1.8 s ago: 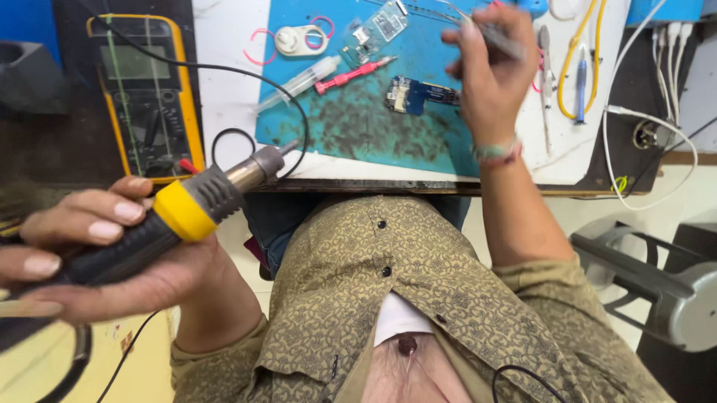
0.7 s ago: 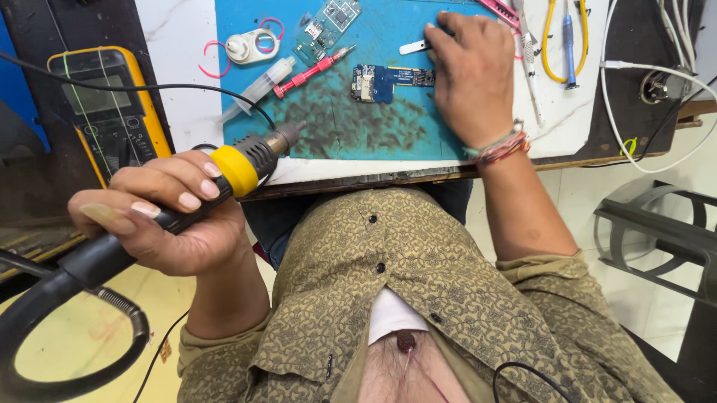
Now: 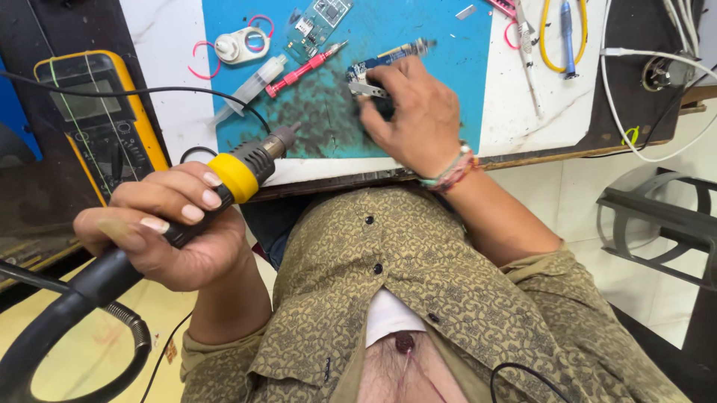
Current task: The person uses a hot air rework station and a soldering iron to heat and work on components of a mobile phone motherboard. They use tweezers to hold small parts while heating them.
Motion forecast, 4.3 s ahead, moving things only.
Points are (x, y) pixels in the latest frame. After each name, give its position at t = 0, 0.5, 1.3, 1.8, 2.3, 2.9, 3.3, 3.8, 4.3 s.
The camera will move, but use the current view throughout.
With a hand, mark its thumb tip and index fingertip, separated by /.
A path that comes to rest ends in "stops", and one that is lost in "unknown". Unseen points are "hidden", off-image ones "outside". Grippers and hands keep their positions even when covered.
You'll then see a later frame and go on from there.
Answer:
hot air gun with yellow collar: (232, 178) (254, 158) (323, 95) (329, 94) (333, 92) (330, 96) (323, 104) (326, 112) (324, 113)
perforated metal tweezers: (369, 90) (390, 110) (433, 126) (421, 130) stops
blue phone motherboard: (383, 65) (367, 73) stops
left hand: (128, 231)/(137, 223) (155, 196)/(161, 187) (286, 36)/(277, 69) (293, 33)/(285, 66) (296, 31)/(290, 64) (284, 40)/(277, 70) (265, 60)/(265, 82) (266, 79)/(264, 90) (264, 81)/(259, 94)
right hand: (365, 103)/(373, 77) (397, 114)/(381, 91) (419, 123)/(418, 104) (406, 127)/(413, 116) (407, 127)/(411, 120) stops

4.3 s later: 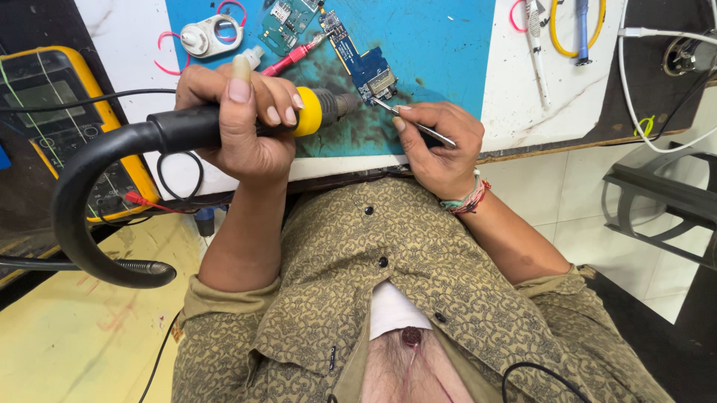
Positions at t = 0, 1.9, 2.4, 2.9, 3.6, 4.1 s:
perforated metal tweezers: (417, 123) (421, 120) hidden hidden (435, 103) (420, 114)
left hand: (235, 80)/(232, 94) outside outside/(31, 205) (208, 157)/(202, 150) (357, 110)/(350, 81) (359, 112)/(354, 86)

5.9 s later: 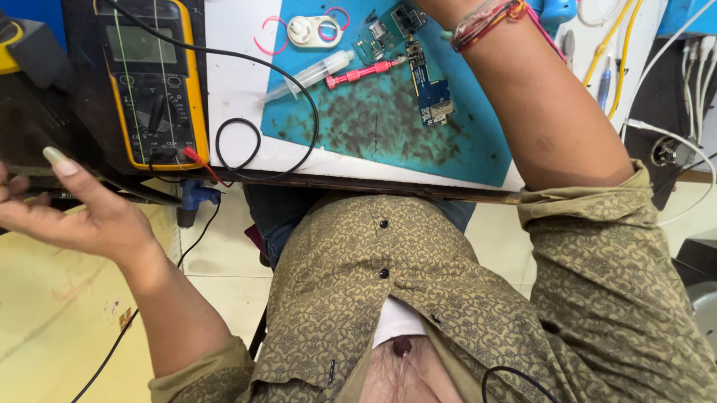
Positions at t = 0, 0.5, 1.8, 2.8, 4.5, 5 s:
hot air gun with yellow collar: (6, 50) (9, 49) (429, 55) (346, 126) (359, 129) (361, 131)
perforated metal tweezers: hidden hidden (375, 95) (482, 143) hidden hidden
left hand: (65, 166)/(8, 170) (88, 135)/(72, 133) (365, 204)/(364, 196) (285, 121)/(290, 116) (306, 125)/(309, 121) (307, 126)/(311, 123)

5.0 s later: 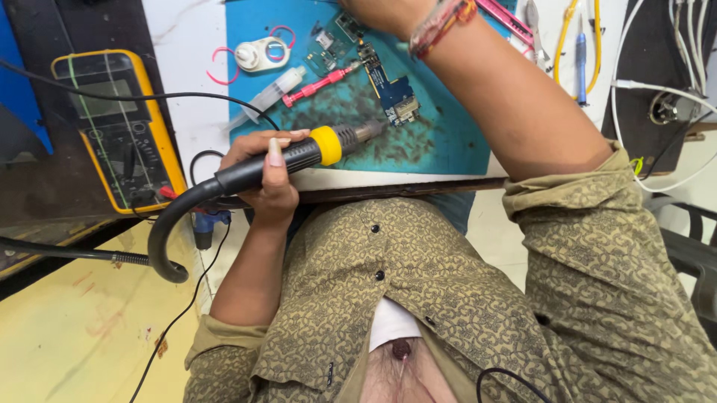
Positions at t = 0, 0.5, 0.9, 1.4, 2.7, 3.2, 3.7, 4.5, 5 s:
hot air gun with yellow collar: (326, 146) (327, 144) (332, 137) (336, 135) (336, 134) (70, 214) hidden hidden hidden
perforated metal tweezers: hidden hidden (475, 123) (430, 155) (424, 158) (428, 160) (425, 158) (476, 85) (477, 75)
left hand: (273, 148)/(278, 144) (275, 148)/(279, 143) (274, 146)/(279, 142) (275, 148)/(279, 145) (273, 149)/(276, 146) (38, 318)/(74, 276) outside/(32, 174) unknown

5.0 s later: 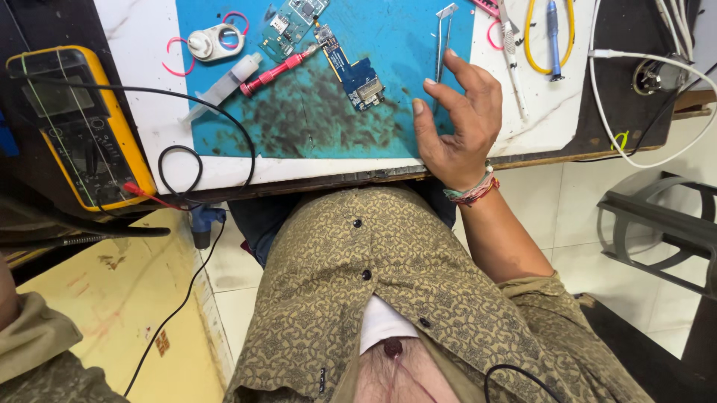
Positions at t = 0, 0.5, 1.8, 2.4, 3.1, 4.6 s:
perforated metal tweezers: (441, 58) (441, 58) (441, 58) (368, 129) (288, 118) (298, 129)
black soldering iron: hidden hidden (466, 73) (433, 86) (401, 120) (400, 165)
right hand: (419, 100)/(430, 85) (415, 124)/(427, 108) (448, 92)/(459, 70) (406, 148)/(441, 100) (409, 136)/(409, 111) (391, 153)/(401, 153)

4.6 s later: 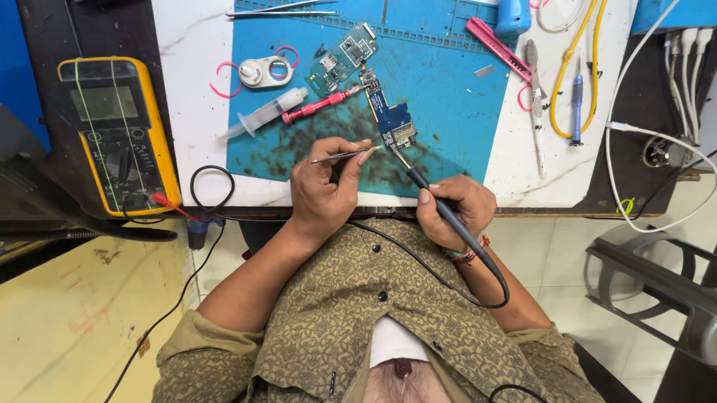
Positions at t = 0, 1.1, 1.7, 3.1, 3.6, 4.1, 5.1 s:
perforated metal tweezers: (345, 154) (351, 159) (352, 158) (340, 146) (349, 70) stops
black soldering iron: (435, 199) (431, 198) (429, 198) (436, 193) (437, 191) (439, 188) (427, 177)
right hand: (427, 187)/(438, 188) (424, 188)/(435, 189) (425, 188)/(435, 189) (432, 187)/(442, 184) (433, 186)/(444, 181) (436, 185)/(447, 180) (424, 175)/(434, 165)

